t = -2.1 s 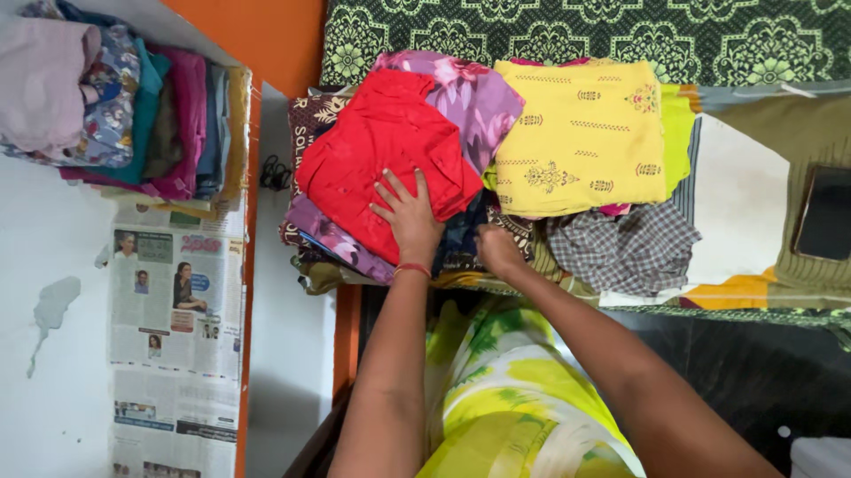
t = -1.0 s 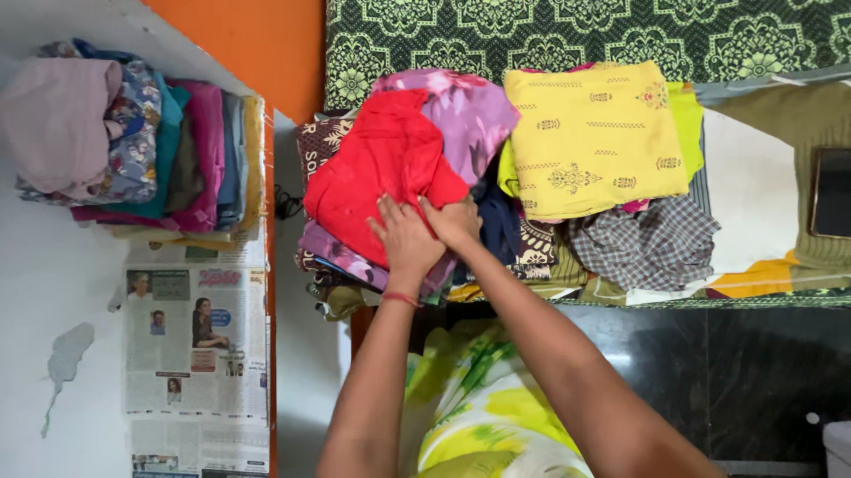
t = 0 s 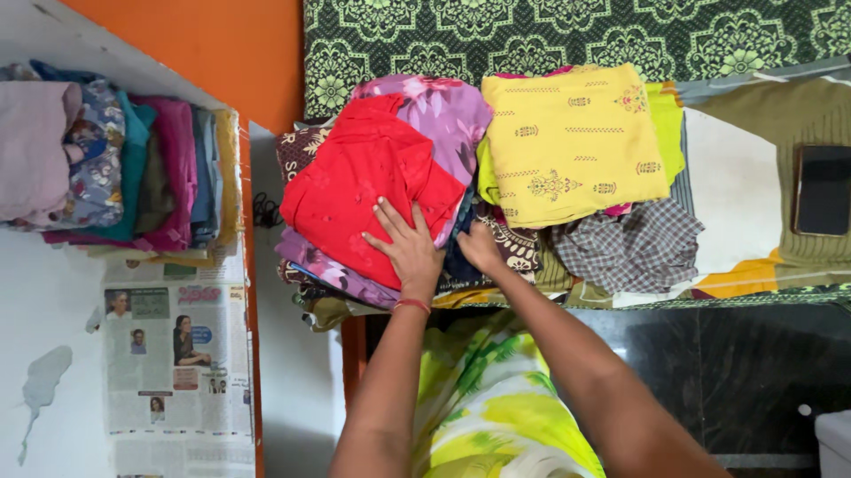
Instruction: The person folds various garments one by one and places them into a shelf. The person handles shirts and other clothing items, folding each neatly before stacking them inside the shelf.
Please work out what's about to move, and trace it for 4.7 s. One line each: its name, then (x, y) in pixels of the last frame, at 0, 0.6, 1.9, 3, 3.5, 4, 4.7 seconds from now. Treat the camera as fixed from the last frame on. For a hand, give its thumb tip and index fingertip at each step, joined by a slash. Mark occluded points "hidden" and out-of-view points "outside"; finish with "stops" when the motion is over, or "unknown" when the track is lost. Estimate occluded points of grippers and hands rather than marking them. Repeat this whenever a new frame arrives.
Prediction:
navy blue garment: (463, 246) (466, 252) (683, 242) (511, 180) (543, 186) (545, 184) (553, 200)
red garment: (372, 189) (372, 189) (372, 189) (336, 206) (356, 195) (338, 174) (311, 147)
left hand: (441, 250)/(411, 204) (435, 249)/(406, 206) (436, 249)/(415, 207) (409, 226)/(364, 196) (417, 224)/(368, 208) (410, 220)/(362, 203) (487, 186)/(450, 158)
right hand: (461, 233)/(463, 235) (474, 253)/(471, 248) (774, 186)/(760, 166) (507, 168)/(513, 136) (503, 173)/(511, 136) (510, 183)/(513, 141) (587, 146)/(576, 138)

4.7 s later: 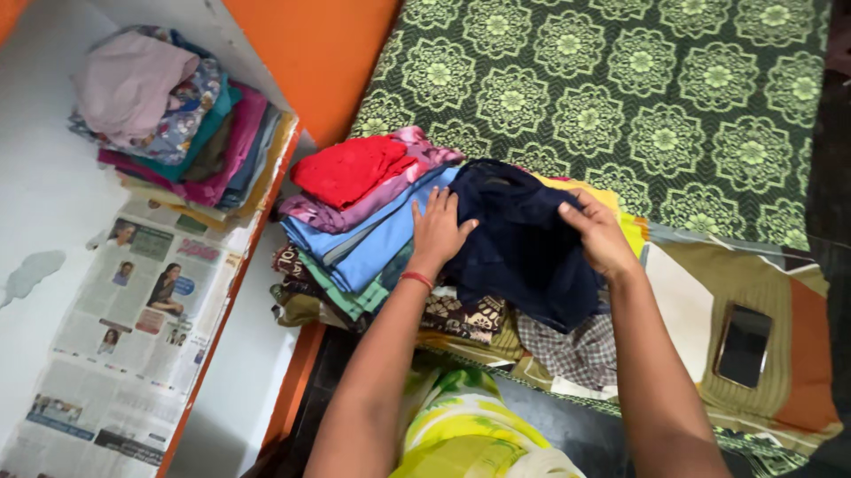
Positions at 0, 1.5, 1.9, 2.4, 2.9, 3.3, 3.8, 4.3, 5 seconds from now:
navy blue garment: (525, 243) (535, 243) (534, 243) (559, 246) (491, 280) (409, 405) (408, 441) (408, 456) (483, 378)
left hand: (477, 223)/(453, 192) (476, 235)/(450, 227) (484, 257)/(456, 251) (495, 253)/(495, 249) (410, 285)/(407, 273) (382, 340)/(380, 324) (357, 386)/(350, 376) (370, 368)/(362, 356) (405, 372)/(402, 341)
right hand: (563, 208)/(556, 201) (584, 216)/(610, 196) (547, 222)/(549, 213) (563, 219)/(574, 199) (558, 255)/(559, 247) (484, 313)/(489, 280) (432, 378)/(421, 354) (434, 418)/(442, 383) (565, 323)/(554, 317)

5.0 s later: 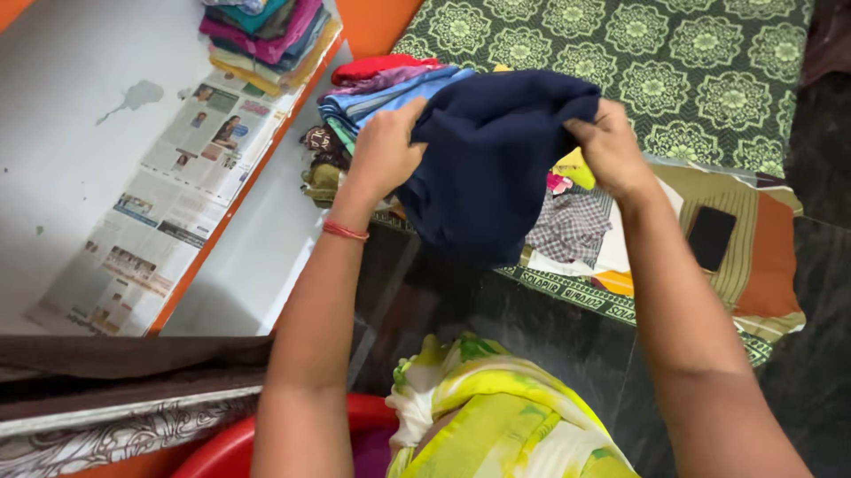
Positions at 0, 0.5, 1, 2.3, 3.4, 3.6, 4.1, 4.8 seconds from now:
navy blue garment: (489, 159) (547, 109) outside (546, 141) (417, 96) (317, 166) (117, 341) (133, 372)
left hand: (427, 136)/(428, 101) outside outside (523, 107)/(514, 70) (422, 118)/(416, 115) (314, 176)/(309, 170) (82, 379)/(75, 377) (124, 413)/(112, 447)
right hand: (562, 119)/(553, 112) outside outside (583, 132)/(607, 119) (448, 156)/(422, 144) (367, 195)/(322, 178) (194, 277)/(157, 282) (180, 342)/(139, 352)

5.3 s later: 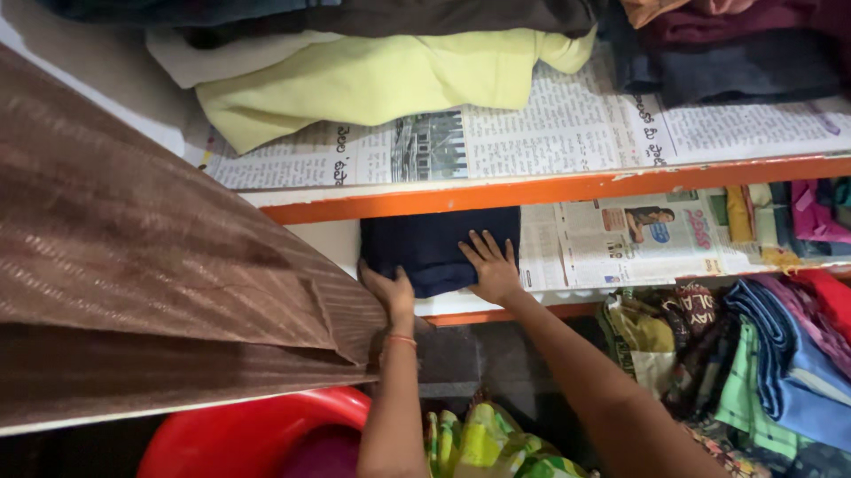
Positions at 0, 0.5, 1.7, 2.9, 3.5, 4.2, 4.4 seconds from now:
navy blue garment: (436, 247) (443, 253) (444, 198) stops
red garment: (827, 295) (827, 295) (827, 295) (816, 318) (849, 347) outside (832, 427)
left hand: (397, 264)/(358, 255) (437, 262)/(415, 242) (824, 458)/(819, 427) (818, 330)/(803, 318) outside outside outside
right hand: (466, 289)/(461, 245) (467, 294)/(465, 245) outside outside outside outside outside

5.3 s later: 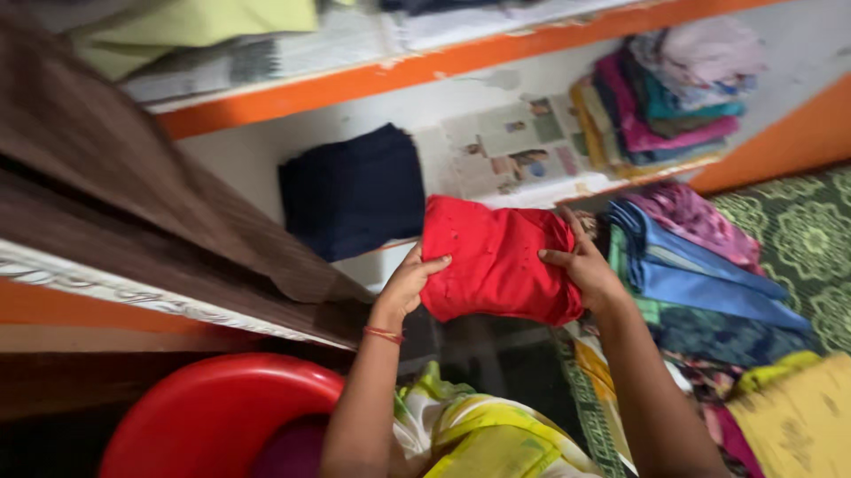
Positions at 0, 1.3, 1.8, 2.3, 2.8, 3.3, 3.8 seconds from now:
red garment: (499, 262) (366, 230) (326, 179) stops
yellow printed garment: (802, 425) (802, 425) (802, 425) (802, 425) (831, 436) outside outside
left hand: (450, 257)/(451, 230) (361, 224)/(347, 201) (574, 305)/(586, 287) (704, 423)/(723, 418) (748, 391)/(726, 367) (819, 409)/(817, 405) outside
right hand: (543, 256)/(562, 210) (399, 222)/(396, 202) (592, 326)/(601, 314) outside outside outside outside

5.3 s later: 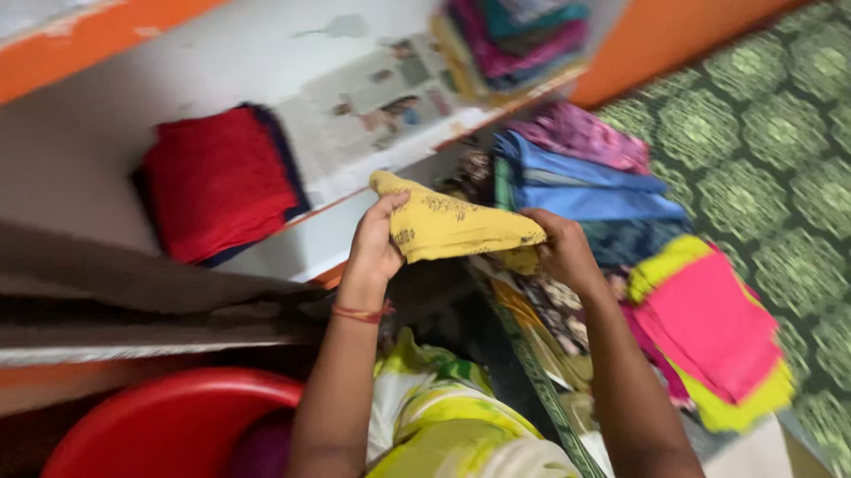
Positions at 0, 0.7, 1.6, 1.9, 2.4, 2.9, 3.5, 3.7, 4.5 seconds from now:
yellow printed garment: (452, 223) (219, 196) (288, 237) (284, 229) (240, 179) stops
bright pink garment: (707, 325) (707, 325) (707, 325) (707, 325) (707, 325) (707, 325) (707, 325) (736, 297) (777, 308)
left hand: (404, 193)/(416, 189) (124, 211)/(130, 196) (240, 229)/(212, 208) (252, 225)/(230, 210) (341, 227)/(329, 206) (493, 255)/(500, 234) (638, 307)/(644, 284) (660, 289)/(649, 268) (745, 326)/(757, 298)
right hand: (539, 237)/(519, 211) (243, 151)/(210, 135) (277, 225)/(270, 195) (279, 217)/(271, 191) (345, 221)/(334, 195) (529, 268)/(540, 240) (689, 354)/(708, 341) (691, 365)/(708, 345) (705, 354)/(752, 344)

